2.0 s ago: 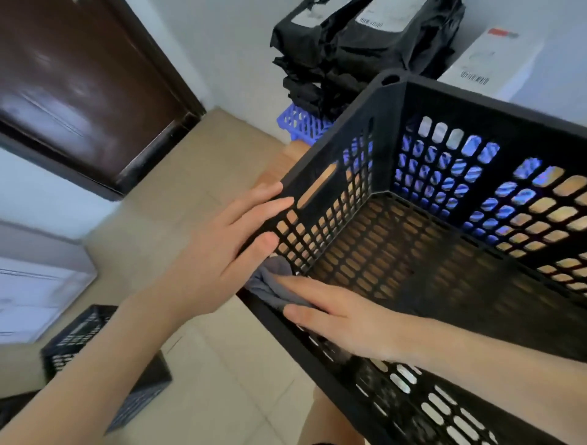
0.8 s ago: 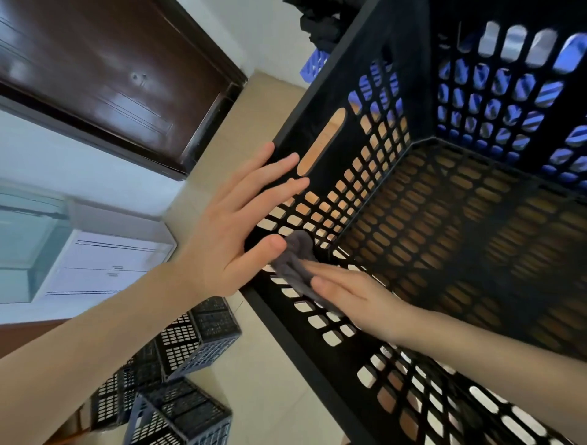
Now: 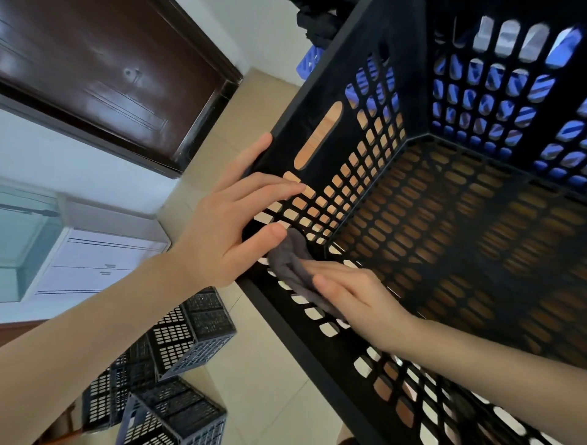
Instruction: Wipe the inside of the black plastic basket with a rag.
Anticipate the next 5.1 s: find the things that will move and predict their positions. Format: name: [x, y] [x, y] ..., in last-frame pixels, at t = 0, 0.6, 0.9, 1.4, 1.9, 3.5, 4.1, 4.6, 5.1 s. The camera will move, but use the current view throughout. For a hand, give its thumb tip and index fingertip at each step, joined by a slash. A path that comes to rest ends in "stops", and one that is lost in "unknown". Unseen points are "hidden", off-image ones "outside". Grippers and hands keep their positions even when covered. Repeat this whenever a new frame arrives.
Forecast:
gray and green rag: [292, 262] [271, 284] [325, 278] [294, 287] [345, 286] [377, 317] [309, 316] outside outside
left hand: [288, 207]/[298, 183] [285, 208]/[299, 181] [288, 209]/[299, 181] [287, 210]/[298, 181] [285, 208]/[298, 182] [279, 211]/[293, 182] [228, 203]/[233, 166] [294, 307]/[261, 239] [295, 309]/[269, 240]
right hand: [312, 274]/[287, 272] [292, 276]/[265, 296] [336, 288]/[321, 301] [321, 294]/[291, 286] [355, 296]/[340, 290] [374, 319]/[365, 323] [322, 337]/[306, 322] outside outside

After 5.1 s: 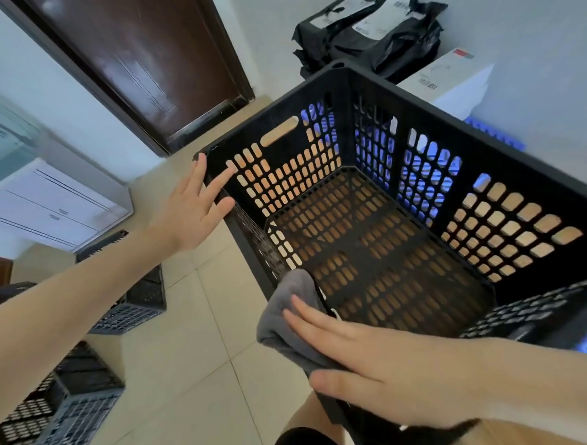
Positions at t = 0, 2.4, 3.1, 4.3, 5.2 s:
gray and green rag: [291, 323] hidden [266, 193] [332, 208] [313, 206]

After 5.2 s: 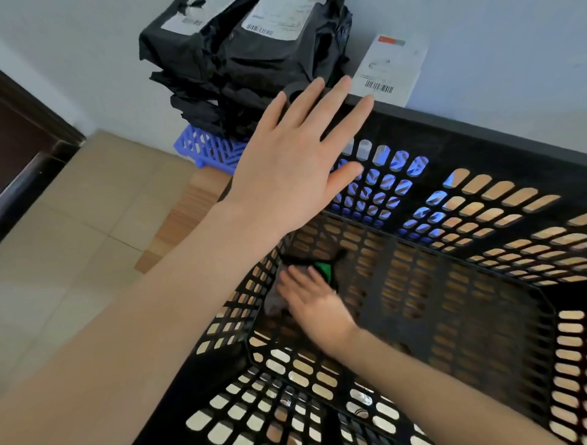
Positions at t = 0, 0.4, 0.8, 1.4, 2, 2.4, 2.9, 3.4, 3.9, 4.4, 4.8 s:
gray and green rag: [298, 284] [296, 299] [317, 243] [313, 303] [318, 299] [314, 356] [328, 372] [321, 323] [322, 310] [338, 280] [328, 333]
right hand: [295, 314]/[280, 288] [307, 322]/[285, 309] [333, 259]/[321, 240] [324, 331]/[305, 320] [332, 327]/[314, 311] [327, 379]/[305, 341] [339, 396]/[321, 353] [326, 328]/[323, 294] [335, 328]/[319, 303] [349, 302]/[339, 279] [354, 348]/[329, 330]

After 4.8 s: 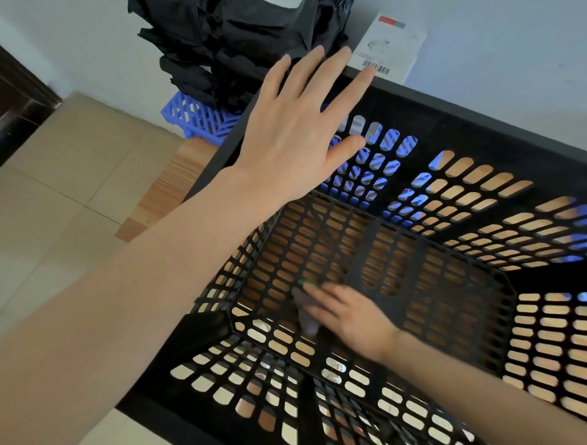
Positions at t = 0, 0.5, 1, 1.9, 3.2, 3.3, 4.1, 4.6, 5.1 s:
gray and green rag: [309, 307] [342, 272] [349, 273] [374, 258] [396, 288] [389, 331] [398, 277] [389, 328] [395, 327]
left hand: [357, 129]/[365, 60] [367, 156]/[389, 85] [366, 157]/[389, 83] [363, 155]/[388, 84] [367, 159]/[391, 83] [368, 158]/[390, 83] [367, 161]/[388, 85] [357, 263]/[398, 231] [308, 286]/[338, 253]
right hand: [333, 322]/[310, 305] [353, 294]/[343, 270] [370, 285]/[356, 267] [392, 276]/[380, 256] [410, 311]/[405, 291] [405, 361]/[390, 337] [411, 301]/[405, 278] [416, 355]/[393, 331] [409, 351]/[395, 331]

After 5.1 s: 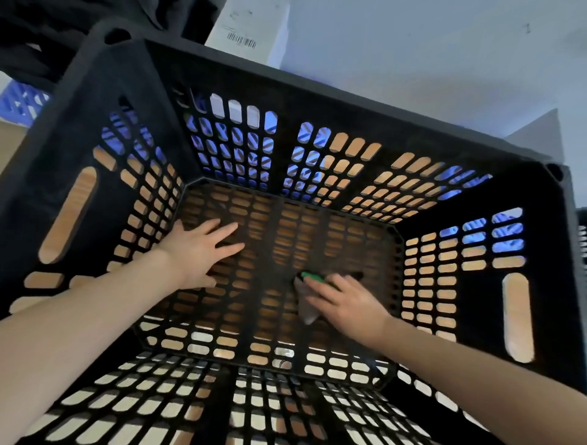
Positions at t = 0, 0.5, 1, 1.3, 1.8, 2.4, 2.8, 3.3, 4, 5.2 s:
gray and green rag: [311, 295] [307, 319] [341, 258] [348, 247] [361, 243] [350, 319] [317, 332] hidden hidden [374, 319]
left hand: [219, 278]/[245, 238] [232, 263]/[245, 239] [281, 276]/[293, 251] [290, 258]/[303, 231] [313, 258]/[344, 241] [414, 225]/[458, 228] [394, 217]/[438, 220] [398, 218]/[427, 223] [398, 221]/[413, 228] [393, 223]/[422, 231]
right hand: [326, 314]/[310, 299] [319, 341]/[305, 325] [339, 263]/[338, 241] [348, 247]/[346, 230] [362, 246]/[366, 235] [351, 326]/[359, 326] [310, 322]/[326, 340] [319, 245]/[334, 241] [347, 234]/[362, 235] [353, 320]/[381, 326]

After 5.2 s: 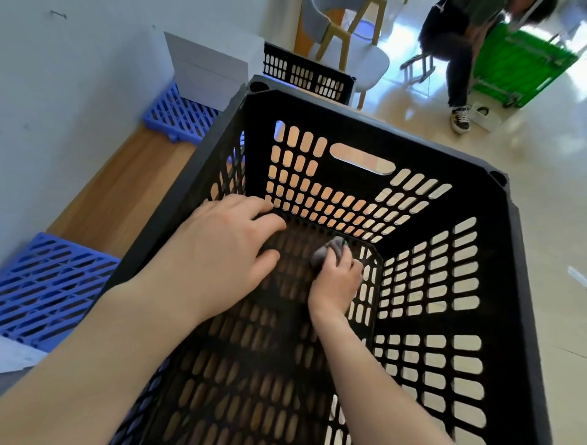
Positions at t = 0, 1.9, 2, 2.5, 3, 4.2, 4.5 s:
gray and green rag: [329, 253] [280, 238] [319, 258] [248, 283] [229, 354] hidden hidden
left hand: [280, 245]/[287, 215] [277, 231]/[292, 190] [279, 233]/[292, 192] [276, 230]/[289, 196] [278, 236]/[291, 202] unknown
right hand: [328, 273]/[336, 248] [277, 271]/[274, 250] [324, 281]/[326, 253] [261, 291]/[255, 274] [245, 359]/[230, 342] unknown

